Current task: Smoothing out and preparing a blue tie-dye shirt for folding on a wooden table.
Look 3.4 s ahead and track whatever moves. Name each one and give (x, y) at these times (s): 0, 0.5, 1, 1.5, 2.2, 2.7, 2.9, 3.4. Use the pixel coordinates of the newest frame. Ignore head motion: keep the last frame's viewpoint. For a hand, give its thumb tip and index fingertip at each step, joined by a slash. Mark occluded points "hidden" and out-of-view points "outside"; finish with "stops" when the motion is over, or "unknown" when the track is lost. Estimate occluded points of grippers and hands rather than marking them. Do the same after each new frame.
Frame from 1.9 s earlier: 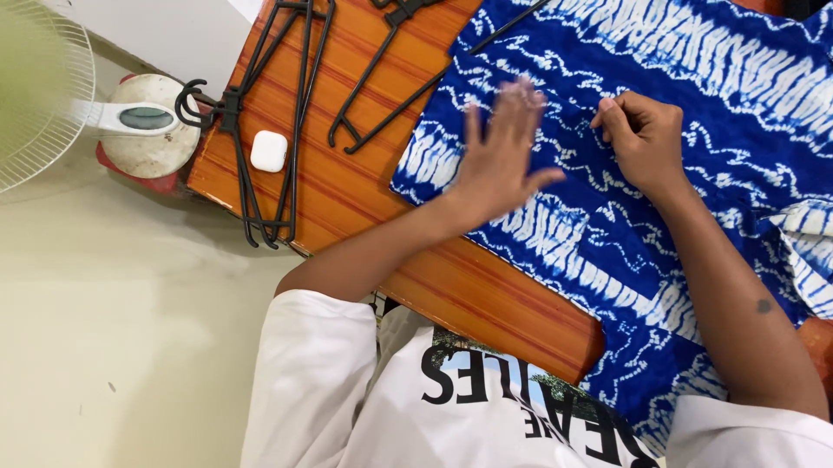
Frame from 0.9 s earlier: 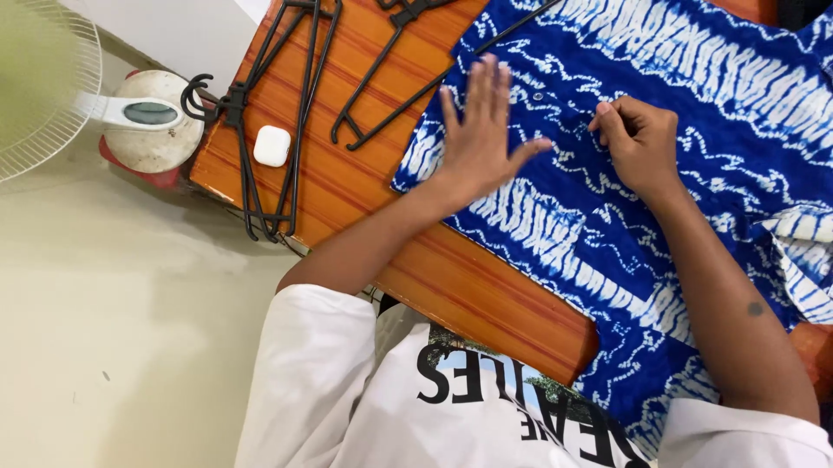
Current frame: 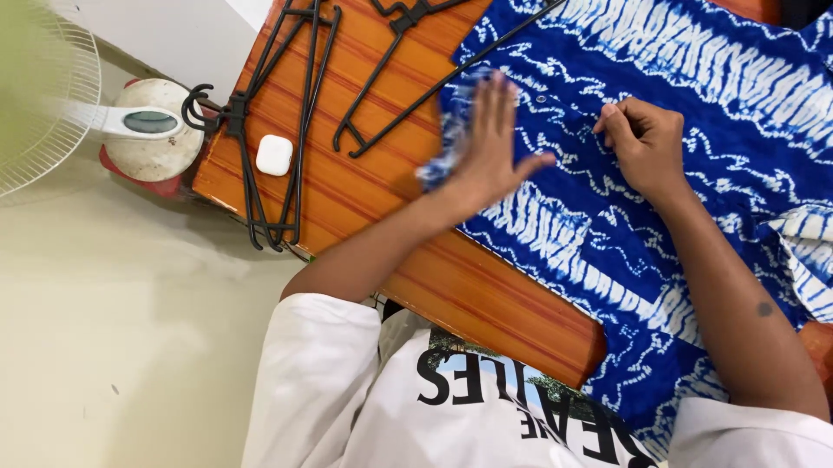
blue tie-dye shirt: (633, 169) (634, 170) (630, 167) (632, 169) (634, 161) (620, 143) stops
left hand: (567, 156)/(522, 77) (569, 176)/(541, 92) (582, 223)/(591, 152) (580, 228)/(597, 165) (562, 179)/(559, 108) (558, 177)/(553, 108) (556, 179)/(551, 111) (553, 160)/(547, 106)

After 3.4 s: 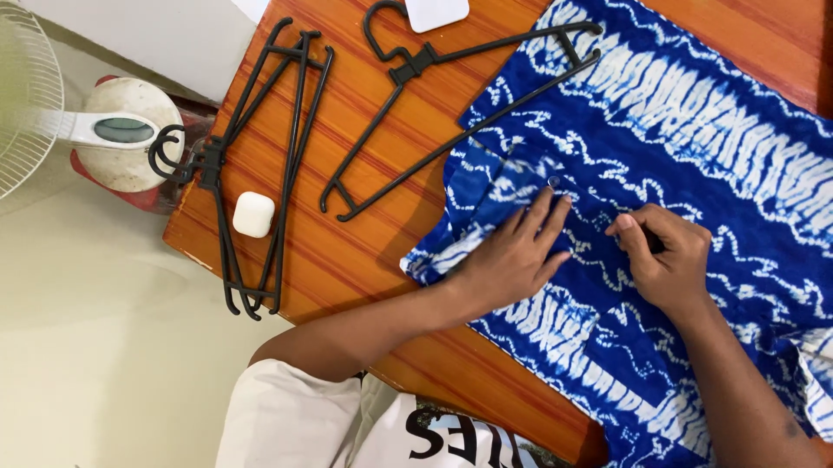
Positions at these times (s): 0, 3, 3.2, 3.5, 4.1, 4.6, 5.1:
blue tie-dye shirt: (643, 255) (589, 229) (616, 230) (660, 265) (640, 282) (635, 276) (631, 274)
left hand: (568, 258)/(567, 200) (554, 257)/(563, 198) (559, 256)/(563, 191) (554, 265)/(575, 206) (562, 265)/(572, 208) (550, 265)/(553, 208) (546, 263)/(553, 209)

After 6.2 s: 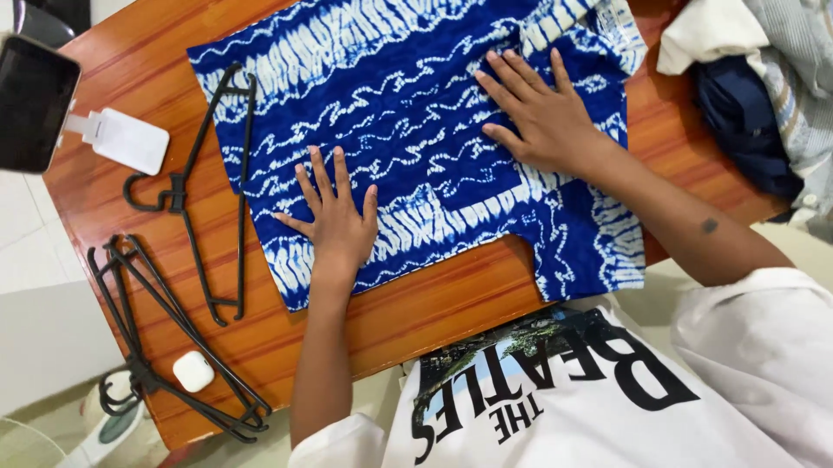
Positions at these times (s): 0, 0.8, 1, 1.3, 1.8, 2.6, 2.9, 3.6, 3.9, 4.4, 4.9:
blue tie-dye shirt: (436, 137) (422, 132) (419, 132) (429, 120) (413, 142) (425, 132) (420, 136) (425, 128) (418, 134) stops
left hand: (374, 188)/(338, 152) (342, 182)/(282, 163) (451, 169)/(416, 118) (372, 166)/(314, 134) (340, 169)/(258, 164) (445, 187)/(402, 131) (379, 165)/(300, 140) (450, 190)/(405, 135) (339, 150)/(252, 140) (341, 148)/(258, 129) (339, 163)/(255, 155)
right hand: (483, 134)/(475, 79) (414, 67)/(407, 69) (425, 43)/(415, 53) (431, 43)/(421, 54) (399, 121)/(398, 117) stops

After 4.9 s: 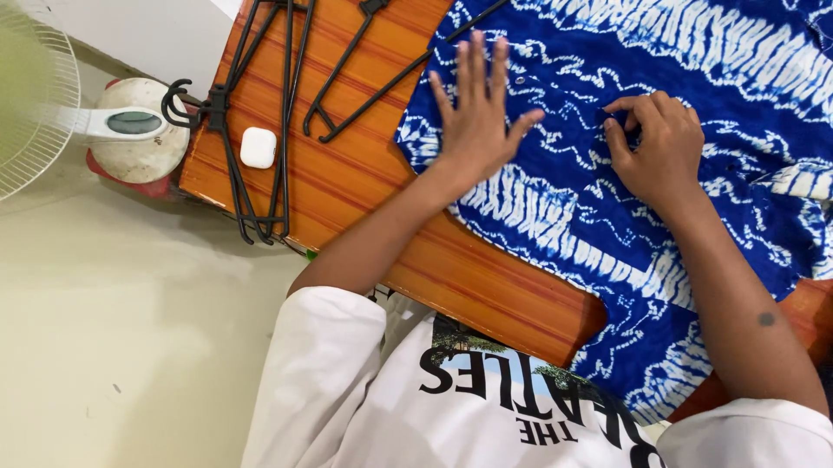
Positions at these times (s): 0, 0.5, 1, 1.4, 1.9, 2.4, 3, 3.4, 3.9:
left hand: (545, 114)/(503, 45) (533, 92)/(483, 21) (553, 131)/(524, 58) (586, 214)/(597, 143) (582, 200)/(591, 126) (579, 191)/(586, 115) (585, 192)/(594, 116) (541, 108)/(507, 41) (531, 114)/(499, 50)

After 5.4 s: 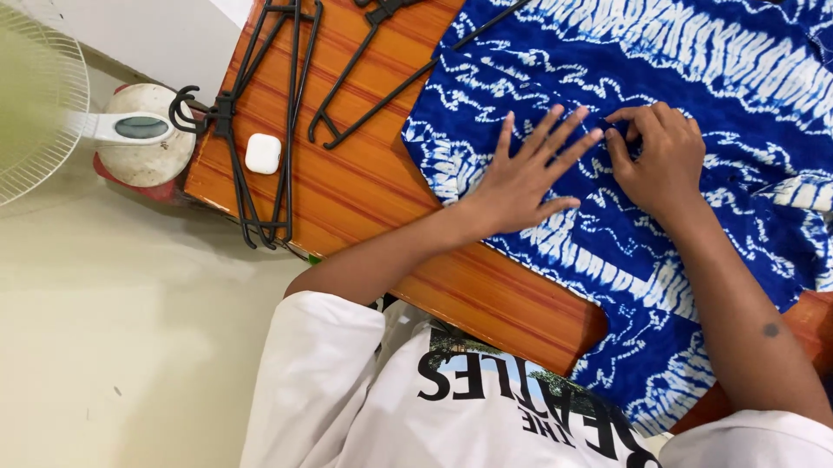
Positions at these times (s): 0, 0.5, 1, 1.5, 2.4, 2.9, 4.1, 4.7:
left hand: (580, 206)/(594, 136) (528, 123)/(557, 119) (515, 134)/(537, 145) (521, 117)/(546, 115) (525, 111)/(548, 111) (517, 108)/(560, 100) (514, 104)/(546, 100) (523, 102)/(534, 112)
right hand: (610, 132)/(617, 130) (609, 132)/(616, 129) (643, 144)/(625, 151) (637, 149)/(617, 156) (646, 132)/(627, 140) (664, 124)/(632, 107) (652, 139)/(624, 135) (649, 125)/(638, 114)

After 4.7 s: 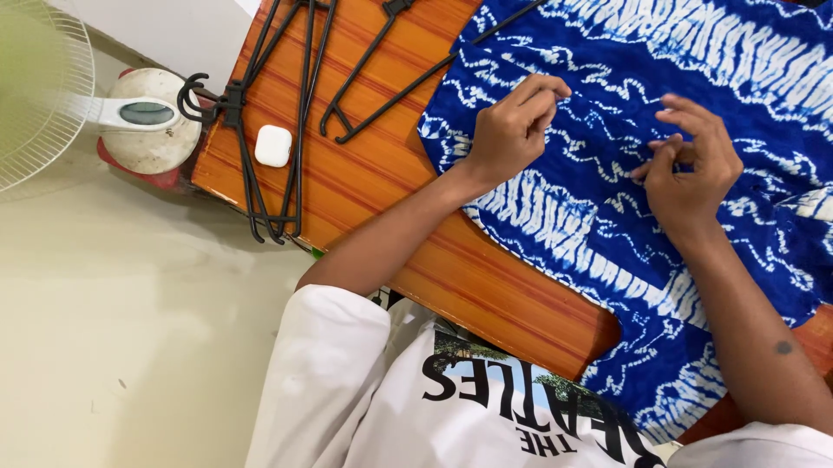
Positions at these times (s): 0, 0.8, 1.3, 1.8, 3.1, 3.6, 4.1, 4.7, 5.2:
left hand: (543, 102)/(554, 113) (545, 106)/(558, 111) (550, 103)/(563, 112) (553, 105)/(561, 118) (556, 120)/(560, 128) (551, 121)/(562, 110) (552, 136)/(563, 102) (575, 156)/(574, 79) (577, 148)/(566, 74)
right hand: (673, 131)/(662, 120) (683, 129)/(661, 129) (680, 123)/(659, 131) (676, 127)/(653, 135) (671, 128)/(646, 133) (653, 139)/(634, 145) (647, 141)/(629, 145) stops

